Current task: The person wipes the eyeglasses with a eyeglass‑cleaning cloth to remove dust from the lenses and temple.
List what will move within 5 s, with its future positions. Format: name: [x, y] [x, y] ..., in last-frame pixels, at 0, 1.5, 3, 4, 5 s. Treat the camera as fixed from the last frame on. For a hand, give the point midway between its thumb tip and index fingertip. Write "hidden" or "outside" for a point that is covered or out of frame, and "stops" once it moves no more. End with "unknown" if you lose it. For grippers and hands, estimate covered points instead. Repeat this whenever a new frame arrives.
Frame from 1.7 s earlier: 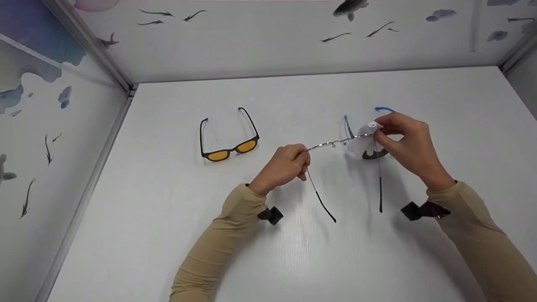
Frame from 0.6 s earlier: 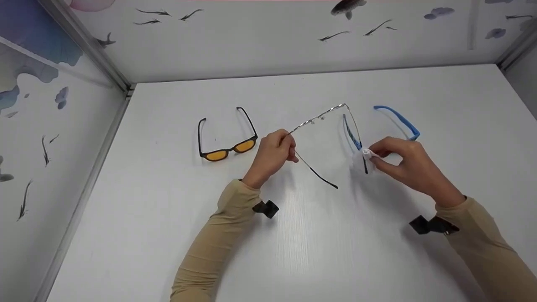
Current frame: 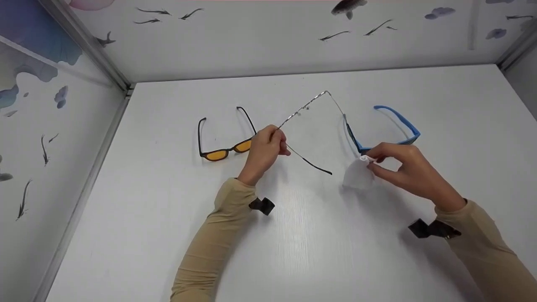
silver wire-frame eyeglasses: [303, 108] [332, 133] [325, 131] [339, 134] [348, 143]
white cleaning cloth: [358, 173] [356, 138] [353, 190] [322, 200] [319, 166]
left hand: [288, 138] [308, 158] [300, 147] [313, 150] [324, 155]
right hand: [370, 166] [369, 130] [363, 190] [332, 189] [326, 161]

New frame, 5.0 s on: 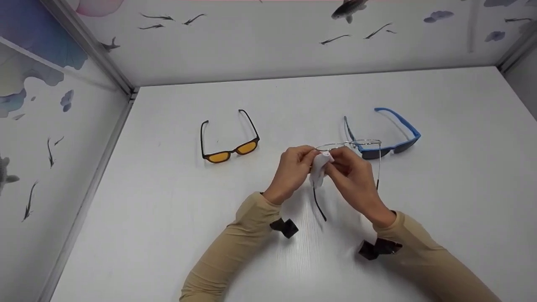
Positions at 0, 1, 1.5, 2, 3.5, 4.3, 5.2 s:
silver wire-frame eyeglasses: [349, 144] [346, 148] [338, 140] [338, 141] [320, 117] [311, 108] [327, 113]
white cleaning cloth: [320, 167] [325, 184] [331, 204] [330, 204] [333, 189] [320, 173] [309, 158]
left hand: [325, 156] [324, 173] [316, 164] [315, 162] [299, 142] [297, 136] [312, 139]
right hand: [327, 162] [329, 172] [337, 193] [333, 195] [342, 182] [330, 167] [315, 145]

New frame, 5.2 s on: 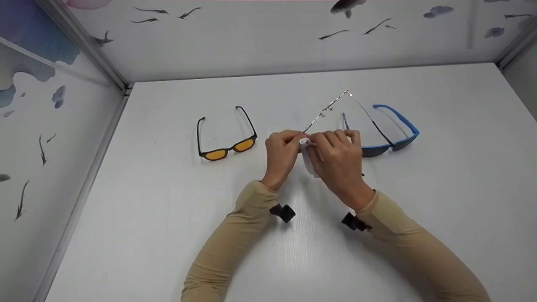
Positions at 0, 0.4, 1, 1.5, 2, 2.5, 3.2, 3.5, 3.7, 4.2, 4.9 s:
silver wire-frame eyeglasses: [326, 110] [319, 110] [297, 99] [280, 95] [311, 113] [310, 131] [301, 150] stops
white cleaning cloth: [307, 156] [319, 171] [347, 165] [361, 163] [369, 164] [372, 164] [387, 162] [393, 166] [396, 167] [404, 169] [405, 164]
left hand: [310, 136] [306, 136] [289, 125] [276, 122] [288, 133] [286, 145] [281, 153] [282, 152] [290, 151] [349, 149] [360, 153]
right hand: [314, 143] [329, 155] [362, 156] [378, 155] [386, 158] [390, 158] [407, 153] [414, 156] [417, 158] [424, 161] [427, 156]

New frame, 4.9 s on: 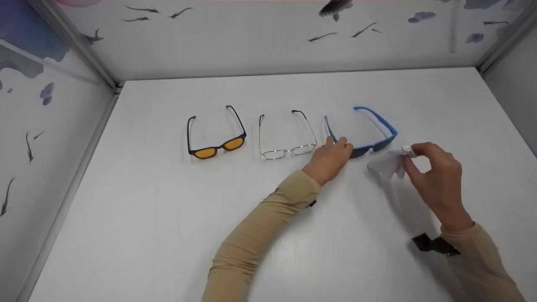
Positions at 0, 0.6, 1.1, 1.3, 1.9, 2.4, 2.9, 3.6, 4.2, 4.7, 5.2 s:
blue-framed sunglasses: [370, 147] [369, 157] [364, 138] [344, 118] [334, 107] [342, 108] [336, 116] [338, 119] [338, 125] [328, 119] [329, 115]
white cleaning cloth: [388, 162] [391, 159] [390, 150] [388, 144] [354, 131] [344, 120] [334, 129] [341, 127] [338, 128] [335, 139] [325, 146]
left hand: [346, 152] [344, 157] [330, 140] [315, 131] [324, 142] [332, 147] [328, 152] [328, 155] [327, 158] [321, 155] [319, 152]
right hand: [409, 154] [412, 149] [414, 142] [410, 134] [368, 116] [345, 120] [341, 135] [342, 135] [343, 137] [339, 145] [333, 152]

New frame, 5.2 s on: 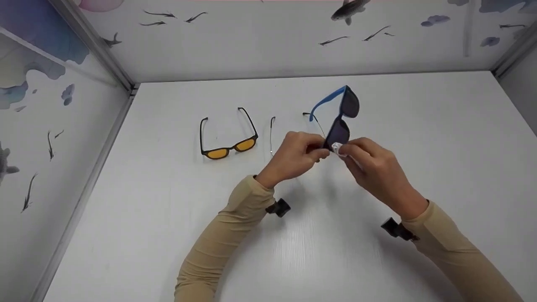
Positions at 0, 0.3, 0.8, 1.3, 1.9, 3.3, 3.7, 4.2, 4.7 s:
blue-framed sunglasses: [342, 117] [336, 123] [341, 131] [345, 136] [351, 137] [355, 139] [362, 145] [351, 132] [354, 125]
white cleaning cloth: [337, 148] [368, 149] [375, 138] [351, 129] [355, 128] [353, 133] [380, 122] [371, 137] [359, 163]
left hand: [331, 154] [324, 158] [323, 164] [326, 166] [330, 167] [335, 167] [337, 175] [332, 164] [338, 161]
right hand: [346, 154] [370, 142] [379, 125] [358, 133] [364, 129] [362, 138] [384, 122] [377, 141] [365, 146]

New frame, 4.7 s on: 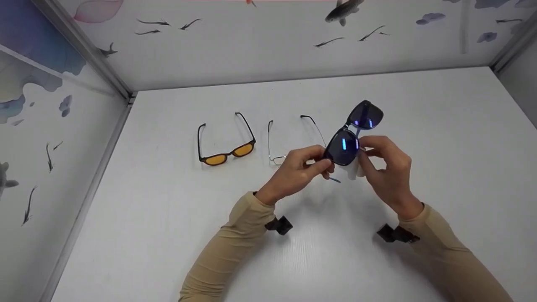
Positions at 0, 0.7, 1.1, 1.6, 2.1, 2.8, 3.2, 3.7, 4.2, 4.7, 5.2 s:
blue-framed sunglasses: [351, 128] [353, 128] [344, 133] [327, 130] [339, 130] [333, 143] [335, 140] [344, 129] [343, 126] [345, 132] [340, 130]
white cleaning cloth: [357, 166] [352, 157] [342, 149] [327, 149] [315, 138] [313, 155] [313, 148] [324, 135] [330, 131] [322, 147] [313, 141]
left hand: [336, 165] [333, 156] [321, 161] [311, 159] [326, 171] [320, 170] [320, 170] [325, 163] [325, 160] [322, 159] [321, 157]
right hand: [363, 149] [357, 147] [345, 146] [335, 147] [323, 139] [324, 161] [321, 157] [331, 140] [336, 140] [335, 150] [325, 147]

